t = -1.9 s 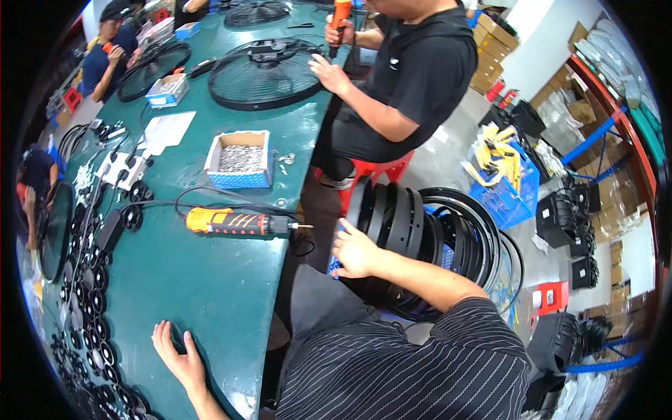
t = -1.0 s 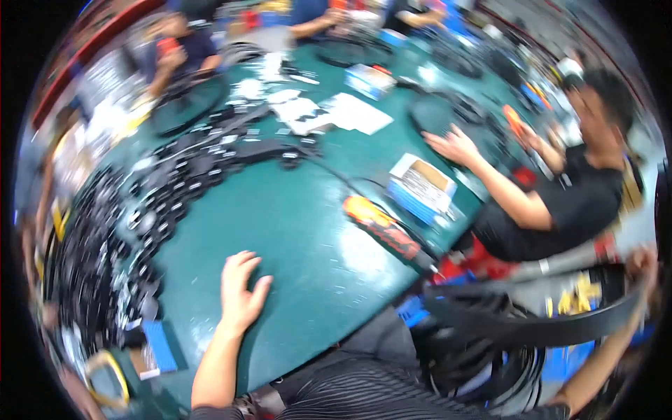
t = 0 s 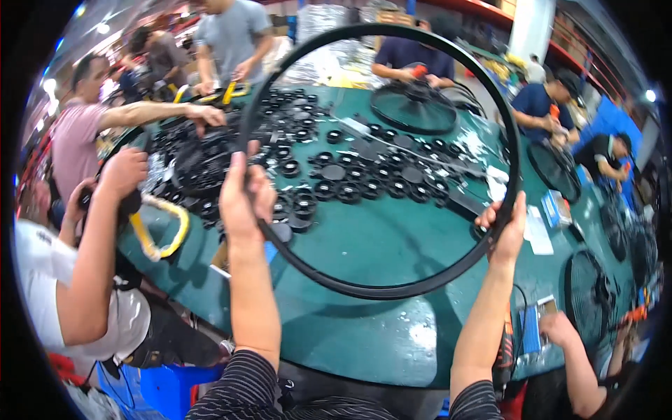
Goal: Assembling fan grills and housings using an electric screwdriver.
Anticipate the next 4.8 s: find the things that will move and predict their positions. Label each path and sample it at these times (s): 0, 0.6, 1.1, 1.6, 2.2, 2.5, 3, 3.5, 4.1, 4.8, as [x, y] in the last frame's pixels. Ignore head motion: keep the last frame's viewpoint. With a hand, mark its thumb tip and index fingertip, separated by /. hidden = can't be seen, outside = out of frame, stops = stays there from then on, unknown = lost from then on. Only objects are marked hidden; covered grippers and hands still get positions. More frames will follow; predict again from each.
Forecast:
black fan rim ring: [379, 162] [434, 181] [430, 222] [406, 217] [395, 216] [398, 215] [292, 132] [330, 120] [428, 200] [451, 157]
left hand: [232, 157]/[257, 143] [256, 156]/[284, 147] [282, 161]/[315, 163] [288, 167]/[306, 167] [263, 154]/[281, 181] [295, 180]/[309, 152] [270, 198]/[231, 133] [303, 240]/[258, 152] [408, 308]/[452, 295] [299, 167]/[269, 145]
right hand: [527, 195]/[498, 207] [549, 204]/[521, 213] [536, 199]/[530, 225] [533, 197]/[511, 193] [520, 207]/[498, 187] [525, 203]/[503, 183] [457, 198]/[446, 197] [399, 216]/[400, 207] [529, 201]/[520, 189] [546, 229]/[545, 184]

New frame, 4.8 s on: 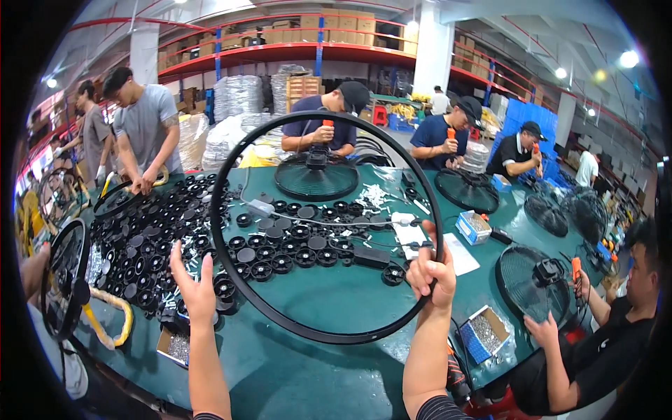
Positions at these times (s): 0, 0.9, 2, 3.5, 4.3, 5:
black fan rim ring: [327, 227] [318, 286] [324, 359] stops
left hand: [207, 259]/[181, 242] [199, 267]/[213, 257] [208, 366]/[208, 354] [195, 357]/[195, 349] [194, 368]/[199, 358] [266, 323]/[250, 292]
right hand: [431, 262]/[425, 221] [442, 252]/[423, 251] [479, 380]/[473, 377] [432, 396]/[429, 397] [444, 398]/[443, 401] [371, 358]/[399, 316]

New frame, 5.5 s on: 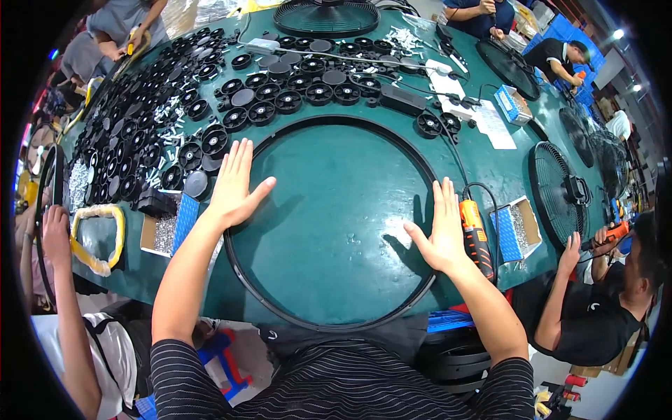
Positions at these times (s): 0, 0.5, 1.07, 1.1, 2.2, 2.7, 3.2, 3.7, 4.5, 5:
black fan rim ring: [333, 223] [333, 221] [329, 225] [329, 225] [336, 229] [337, 227] [342, 210] [319, 214] [322, 195] [327, 218]
left hand: [270, 181]/[247, 141] [275, 183]/[253, 139] [254, 149]/[238, 104] [254, 149]/[238, 105] [266, 168]/[250, 131] [233, 160]/[221, 132] [256, 272]/[221, 235] [312, 361]/[225, 326] [325, 361]/[237, 334] [294, 322]/[249, 293]

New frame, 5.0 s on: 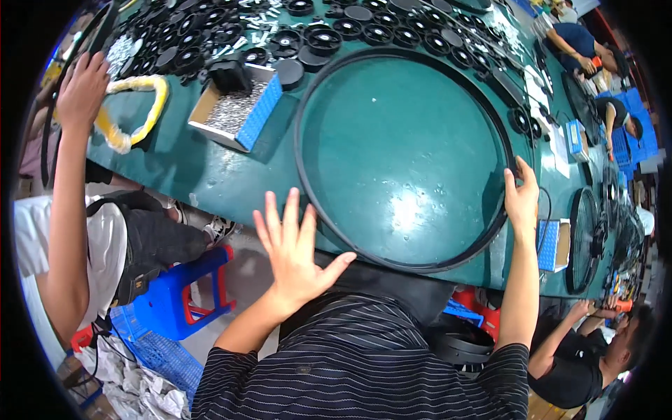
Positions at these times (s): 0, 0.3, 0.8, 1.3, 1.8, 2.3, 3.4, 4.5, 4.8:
black fan rim ring: [405, 160] [419, 164] stops
black wire fan grill with motor housing: hidden hidden [637, 211] [637, 211] [637, 211] [637, 211] [624, 164] [452, 260] [415, 168]
left hand: [349, 256]/[309, 209] [335, 226]/[291, 158] [306, 168]/[279, 127] [288, 175]/[280, 129] [294, 187]/[290, 136] [291, 162]/[277, 128] [374, 108]/[377, 71] [353, 357]/[412, 239] [363, 314]/[408, 191]
right hand: [508, 171]/[518, 157] [528, 194]/[542, 181] [576, 242]/[587, 236] [604, 238]/[601, 244] [529, 215]/[554, 188] [593, 182]/[616, 177] [619, 133]/[619, 156] unknown

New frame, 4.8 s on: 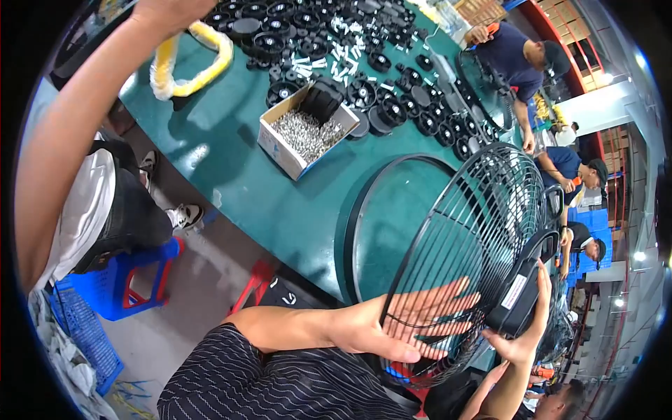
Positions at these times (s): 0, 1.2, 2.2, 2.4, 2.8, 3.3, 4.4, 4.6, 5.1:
black fan rim ring: [415, 247] [413, 252] [405, 250] [400, 248] [400, 249] [403, 245] [431, 267] [431, 267] [423, 249]
black wire fan grill with motor housing: [470, 268] [442, 248] [424, 246] [419, 243] [415, 246] [413, 245] [427, 258] [427, 258] [423, 243]
left hand: [413, 358]/[460, 280] [347, 283]/[351, 248] [353, 314]/[359, 263] [350, 322]/[358, 261] [346, 325]/[356, 264] [349, 313]/[356, 255] [340, 217]/[340, 172] [363, 157]/[356, 138] [359, 153]/[357, 125]
right hand: [484, 330]/[542, 269] [465, 289]/[499, 240] [451, 294]/[482, 235] [449, 292]/[477, 232] [446, 296]/[472, 237] [442, 292]/[472, 234] [493, 315]/[494, 303] [470, 307]/[473, 302] [458, 305]/[474, 302]

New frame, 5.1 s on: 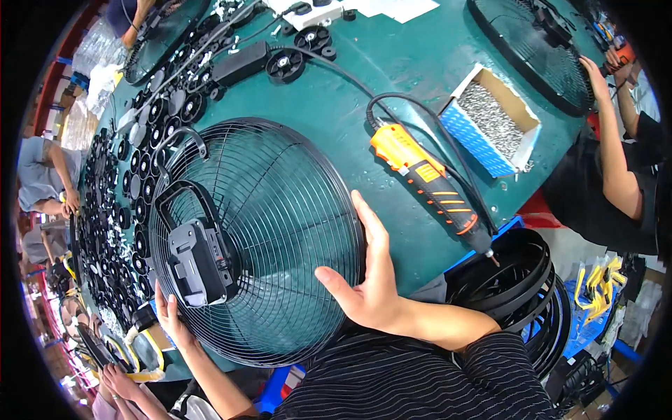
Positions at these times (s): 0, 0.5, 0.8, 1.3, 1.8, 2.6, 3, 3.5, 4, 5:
black fan rim ring: [262, 241] [271, 229] [270, 229] [257, 240] stops
black wire fan grill with motor housing: [252, 244] [261, 230] [261, 230] [247, 242] stops
orange and black electric screwdriver: [433, 187] [433, 187] [433, 187] [433, 187] [423, 178] [532, 224] [491, 228] [552, 309] [574, 374] [594, 275]
small silver screw: hidden hidden hidden hidden hidden hidden hidden hidden [301, 333] [383, 243]
right hand: [320, 272]/[366, 201] [344, 301]/[379, 210] [345, 300]/[375, 212] [378, 274]/[405, 205] [427, 196]/[438, 159] [529, 226]/[542, 173] [440, 241]/[486, 199] [502, 365]/[570, 296] unknown

